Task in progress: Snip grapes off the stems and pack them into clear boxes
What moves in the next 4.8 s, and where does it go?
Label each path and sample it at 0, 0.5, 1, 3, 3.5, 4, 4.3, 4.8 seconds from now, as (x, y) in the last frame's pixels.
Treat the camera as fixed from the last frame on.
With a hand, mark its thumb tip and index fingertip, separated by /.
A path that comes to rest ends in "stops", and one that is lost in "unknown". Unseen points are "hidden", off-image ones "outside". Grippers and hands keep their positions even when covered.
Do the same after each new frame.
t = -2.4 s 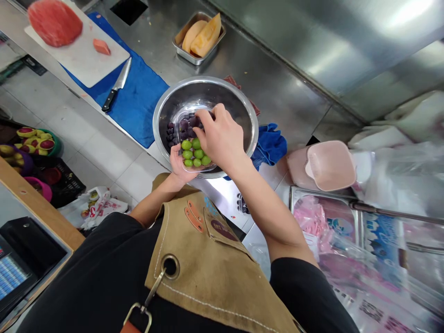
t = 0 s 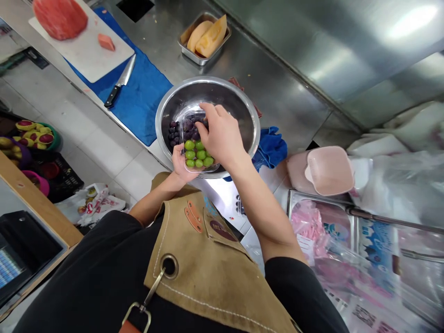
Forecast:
clear plastic grape box: (198, 143) (196, 143) (183, 149) outside outside outside outside outside
smartphone in white case: hidden hidden hidden hidden hidden (69, 252) (45, 254) (49, 256)
left hand: (183, 141)/(197, 137) (180, 143)/(194, 139) (164, 153)/(190, 142) outside outside outside outside unknown
right hand: (200, 123)/(196, 108) (201, 142)/(196, 139) unknown

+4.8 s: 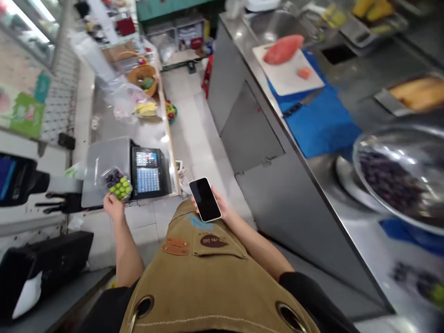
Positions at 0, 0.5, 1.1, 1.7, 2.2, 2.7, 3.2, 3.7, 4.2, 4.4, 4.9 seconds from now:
clear plastic grape box: (159, 173) (213, 148) (353, 234) (376, 232) (383, 234) (385, 235) (387, 235) (386, 235) stops
smartphone in white case: (205, 200) (332, 226) outside outside outside outside outside outside outside outside outside
right hand: (209, 184)/(193, 195) (360, 234)/(324, 208) outside outside outside outside outside outside outside outside outside

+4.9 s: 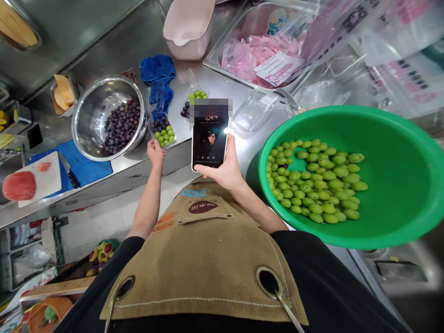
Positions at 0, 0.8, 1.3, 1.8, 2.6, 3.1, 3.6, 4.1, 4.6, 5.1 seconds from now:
clear plastic grape box: (163, 130) (163, 130) (163, 131) (163, 131) (163, 134) (170, 135) (186, 119) (182, 104) stops
smartphone in white case: (210, 138) (210, 140) (210, 140) (209, 136) (218, 178) (208, 206) (209, 198) hidden hidden hidden
clear plastic grape box: (254, 110) (254, 110) (254, 110) (254, 110) (254, 110) (254, 110) (254, 110) (252, 122) (248, 124) (248, 115)
left hand: (154, 138)/(157, 140) (154, 140)/(157, 141) (155, 139)/(157, 141) (156, 140)/(157, 141) (160, 140)/(160, 141) (166, 142)/(165, 139) (182, 124)/(179, 122) (187, 137)/(187, 135) (177, 133)/(178, 134) (183, 127)/(185, 129)
right hand: (193, 168)/(211, 136) (216, 150)/(212, 132) (217, 147)/(212, 129) (223, 137)/(203, 125) (233, 167)/(202, 167) (199, 211)/(209, 209) (222, 205)/(215, 201) (239, 128)/(243, 123) (244, 128)/(246, 130) (249, 133)/(245, 131)

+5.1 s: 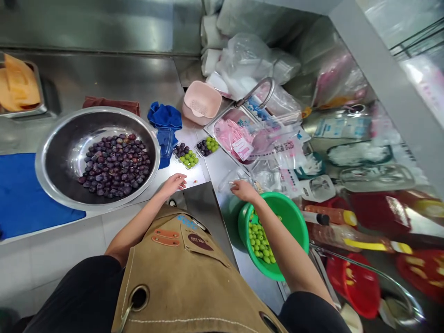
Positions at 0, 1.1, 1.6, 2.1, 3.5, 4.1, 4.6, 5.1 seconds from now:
clear plastic grape box: (232, 180) (236, 180) (256, 202) (262, 215) (273, 225) (282, 236) stops
left hand: (186, 178)/(186, 179) (198, 177)/(197, 177) (250, 197)/(252, 195) (259, 221)/(257, 217) (273, 222)/(276, 215) (282, 258)/(273, 218) (284, 257)/(270, 220) (282, 259)/(272, 223)
right hand: (233, 194)/(229, 191) (235, 190)/(232, 188) (248, 228)/(247, 214) (252, 217)/(261, 207) (262, 234)/(268, 226) (255, 240)/(258, 235) (274, 236)/(273, 235) (313, 261)/(310, 254)

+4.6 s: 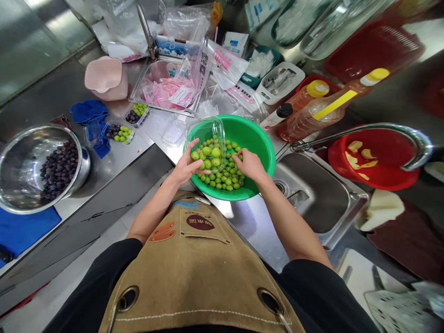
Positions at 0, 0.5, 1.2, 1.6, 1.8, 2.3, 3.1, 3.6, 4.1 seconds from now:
clear plastic grape box: (207, 146) (208, 145) (209, 149) (208, 149) (206, 147) (206, 150) (151, 138) (67, 169) (31, 200)
left hand: (205, 161)/(199, 139) (208, 165)/(202, 141) (209, 163)/(204, 153) (198, 146)/(201, 149) (197, 145)/(198, 147) (200, 150)/(199, 151) (152, 145)/(148, 144) (68, 171)/(72, 174) (24, 204)/(41, 204)
right hand: (233, 156)/(236, 156) (224, 147)/(225, 143) (201, 149)/(203, 148) (228, 144)/(228, 144) (232, 159)/(233, 157) (206, 155)/(200, 152) (198, 151)/(198, 145) (80, 143)/(80, 141) (83, 185)/(75, 174)

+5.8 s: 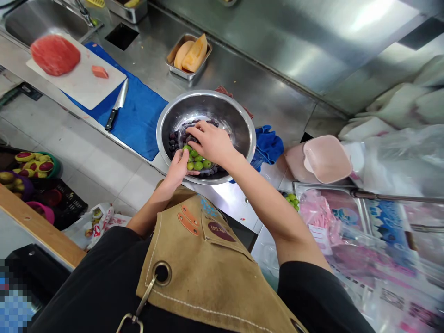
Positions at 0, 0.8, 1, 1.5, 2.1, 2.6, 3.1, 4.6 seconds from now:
clear plastic grape box: (197, 151) (192, 150) (185, 156) (152, 174) (69, 214) outside outside outside
left hand: (189, 146)/(189, 151) (185, 149)/(185, 155) (177, 155)/(177, 162) (140, 182)/(147, 176) (47, 228)/(72, 217) outside outside outside
right hand: (191, 140)/(187, 132) (209, 154)/(216, 146) (211, 158)/(215, 149) (221, 154)/(219, 149) (87, 182)/(97, 172) outside outside (91, 234)/(92, 228)

